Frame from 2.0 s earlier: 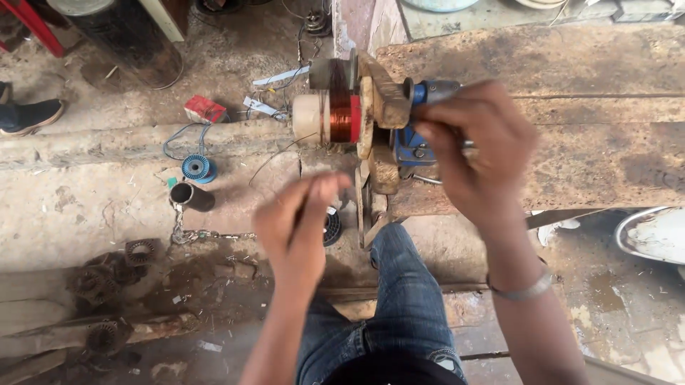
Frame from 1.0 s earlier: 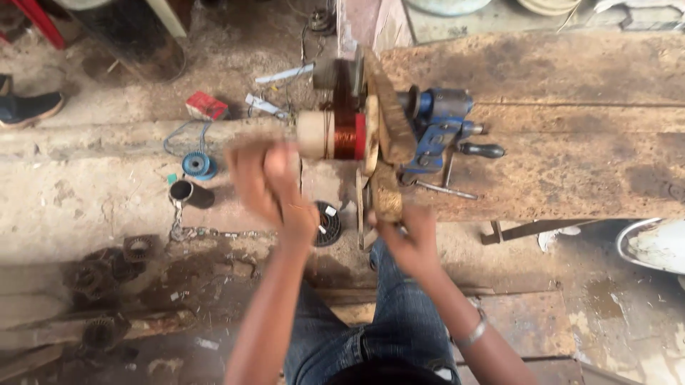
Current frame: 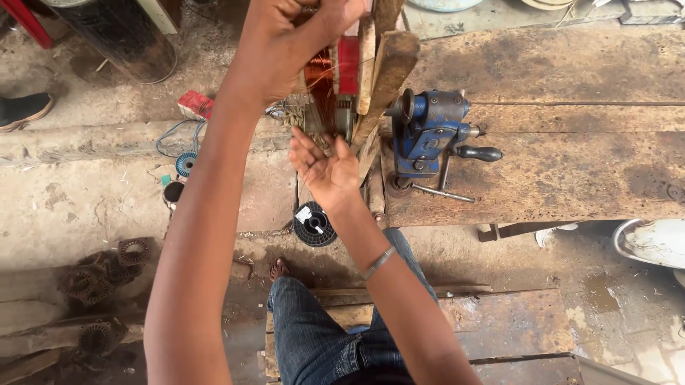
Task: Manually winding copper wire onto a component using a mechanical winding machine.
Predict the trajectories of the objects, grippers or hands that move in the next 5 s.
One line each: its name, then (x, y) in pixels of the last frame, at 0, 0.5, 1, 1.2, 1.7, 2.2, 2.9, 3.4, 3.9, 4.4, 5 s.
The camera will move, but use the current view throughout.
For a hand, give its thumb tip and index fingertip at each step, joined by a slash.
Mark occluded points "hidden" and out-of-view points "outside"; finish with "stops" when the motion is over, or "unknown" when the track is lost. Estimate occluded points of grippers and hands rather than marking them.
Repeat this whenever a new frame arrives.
copper wire coil: (320, 86) (321, 90) (290, 106) (261, 154) (380, 323) (381, 313) (403, 336) (416, 383) (401, 346) (406, 371) (418, 367)
left hand: (342, 13)/(340, 32) (357, 30)/(338, 44) (246, 10)/(259, 37) (186, 114)/(188, 112) (358, 245)/(367, 257) (371, 272)/(375, 267) (373, 279)/(381, 269) (365, 278)/(378, 270) (355, 272)/(358, 268) (364, 275)/(365, 281) (244, 244)/(277, 219)
right hand: (338, 135)/(315, 133) (326, 135)/(309, 131) (311, 144)/(310, 141) (318, 165)/(311, 165) (386, 254)/(386, 260) (393, 273)/(388, 269) (402, 254)/(404, 257) (390, 273)/(383, 270) (375, 268)/(382, 255) (391, 282)/(386, 285) (480, 286)/(473, 292)

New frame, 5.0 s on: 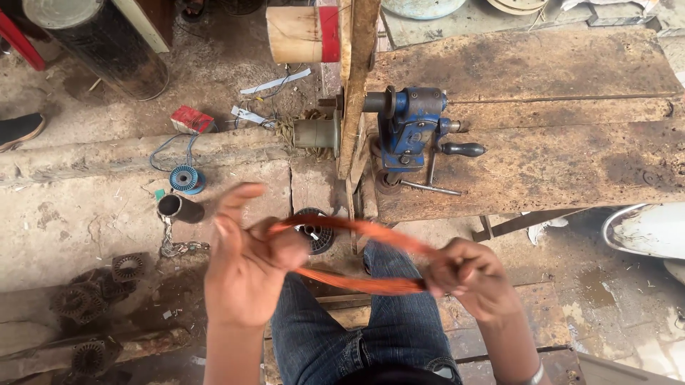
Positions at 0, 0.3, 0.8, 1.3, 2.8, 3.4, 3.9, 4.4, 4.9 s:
copper wire coil: (359, 255) (591, 113) (542, 141) stops
wooden winding frame with two spools: (355, 88) (355, 88) (355, 88) (355, 125) (354, 93) (356, 133) (352, 112) (345, 111) (353, 105)
blue crank with black handle: (462, 149) (462, 149) (452, 155) (448, 161) (512, 104) (471, 72) (453, 138) (479, 185) (507, 82)
left hand: (230, 222)/(261, 199) (301, 211)/(295, 172) (316, 160)/(334, 165) (328, 254)/(341, 258) (338, 260)/(346, 275) (332, 260)/(340, 277) (328, 261)/(337, 279) (329, 262)/(337, 282) (336, 263)/(343, 283)
right hand: (461, 266)/(455, 271) (617, 186)/(602, 193) (433, 164)/(448, 149) (431, 170)/(447, 169) (512, 81)/(507, 80) (461, 97)/(465, 52) (434, 149)/(445, 137) (476, 180)/(474, 179) (515, 79)/(497, 70)

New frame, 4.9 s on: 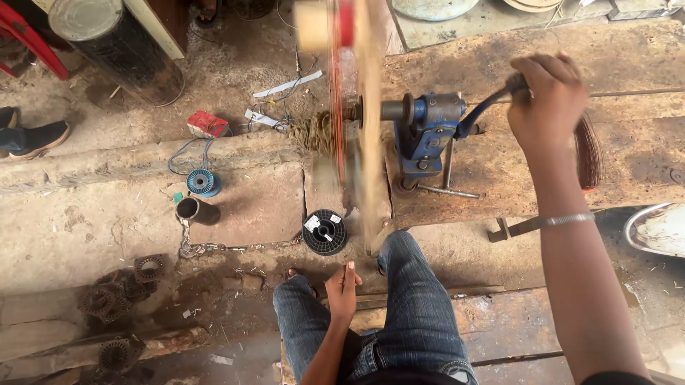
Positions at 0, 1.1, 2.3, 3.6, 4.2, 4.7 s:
blue crank with black handle: (524, 82) (503, 181) (472, 181) (462, 169) (532, 108) (474, 102)
right hand: (533, 79)/(515, 70) (494, 169)/(495, 169) (457, 184)/(470, 177) (451, 175)/(465, 159) (533, 89)/(528, 88) (471, 103)/(465, 98)

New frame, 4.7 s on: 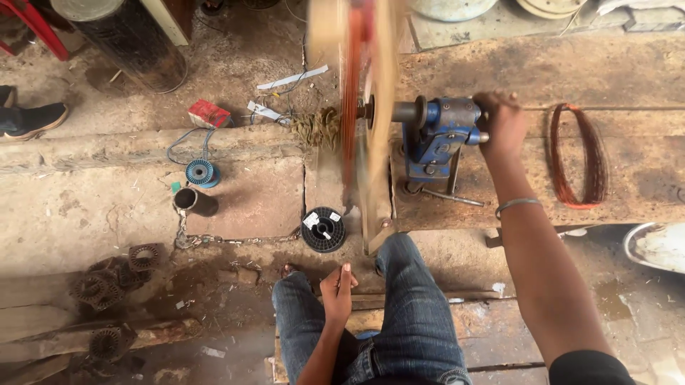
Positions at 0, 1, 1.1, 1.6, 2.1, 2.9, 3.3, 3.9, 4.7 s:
copper wire coil: (351, 102) (350, 111) (352, 114) (343, 97) (360, 94) (355, 97) (348, 93) (346, 106) (350, 118)
wooden winding frame with two spools: (377, 107) (376, 110) (383, 131) (374, 109) (379, 106) (374, 109) (377, 108) (377, 108) (379, 125)
blue crank with black handle: (485, 107) (538, 77) (518, 71) (472, 168) (551, 144) (471, 161) (523, 181) (484, 94) (543, 151)
right hand: (481, 108)/(476, 102) (536, 71)/(532, 72) (520, 72)/(516, 68) (466, 168)/(471, 167) (540, 133)/(546, 134) (463, 163)/(470, 167) (512, 164)/(520, 172) (469, 131)/(486, 83) (524, 138)/(528, 145)

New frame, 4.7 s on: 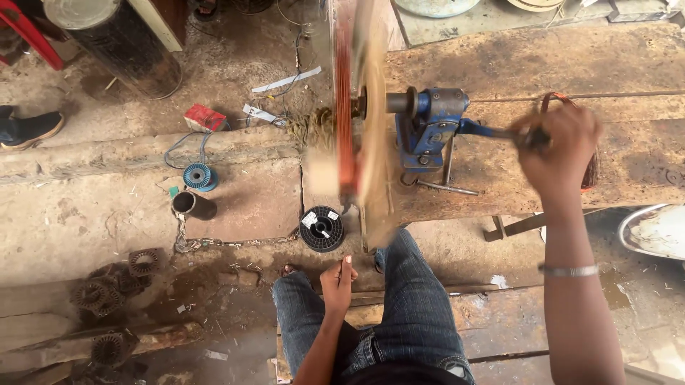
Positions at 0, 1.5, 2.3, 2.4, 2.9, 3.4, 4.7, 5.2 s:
copper wire coil: (345, 112) (345, 111) (344, 106) (345, 99) (350, 97) (347, 104) (345, 98) (343, 99)
blue crank with black handle: (532, 137) (522, 74) (488, 185) (506, 180) (497, 66) (469, 172) (479, 184) (528, 77)
right hand: (514, 126)/(517, 132) (532, 63)/(518, 60) (485, 182)/(483, 179) (503, 169)/(498, 172) (504, 62)/(494, 65) (461, 166)/(469, 171) (459, 180)/(475, 173) (500, 76)/(517, 69)

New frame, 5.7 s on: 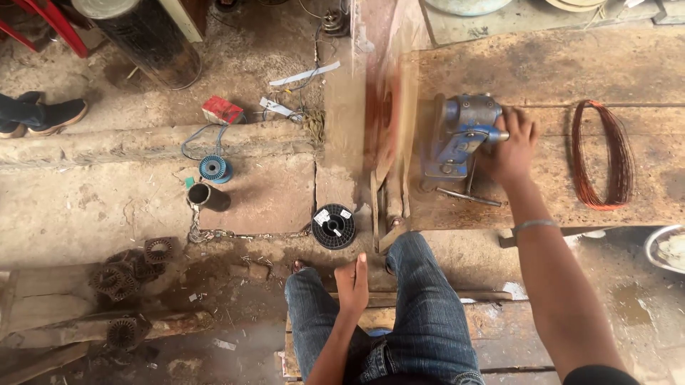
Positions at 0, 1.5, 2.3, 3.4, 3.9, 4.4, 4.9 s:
copper wire coil: (375, 107) (374, 129) (372, 105) hidden hidden (364, 133) (365, 140)
wooden winding frame with two spools: (392, 112) (409, 129) (410, 88) hidden hidden (403, 141) (400, 146)
blue crank with black handle: (501, 134) (518, 178) stops
left hand: (362, 255)/(358, 280) (344, 179)/(340, 141) (348, 125)/(347, 118) (341, 136)/(316, 97) (343, 144)/(325, 110) (366, 163)/(352, 160) (418, 287)/(403, 263)
right hand: (480, 148)/(500, 111) (429, 161)/(433, 152) (373, 144)/(366, 118) (346, 138)/(359, 146) (351, 142)/(362, 147) (406, 234)/(430, 225) (465, 337)/(443, 329)

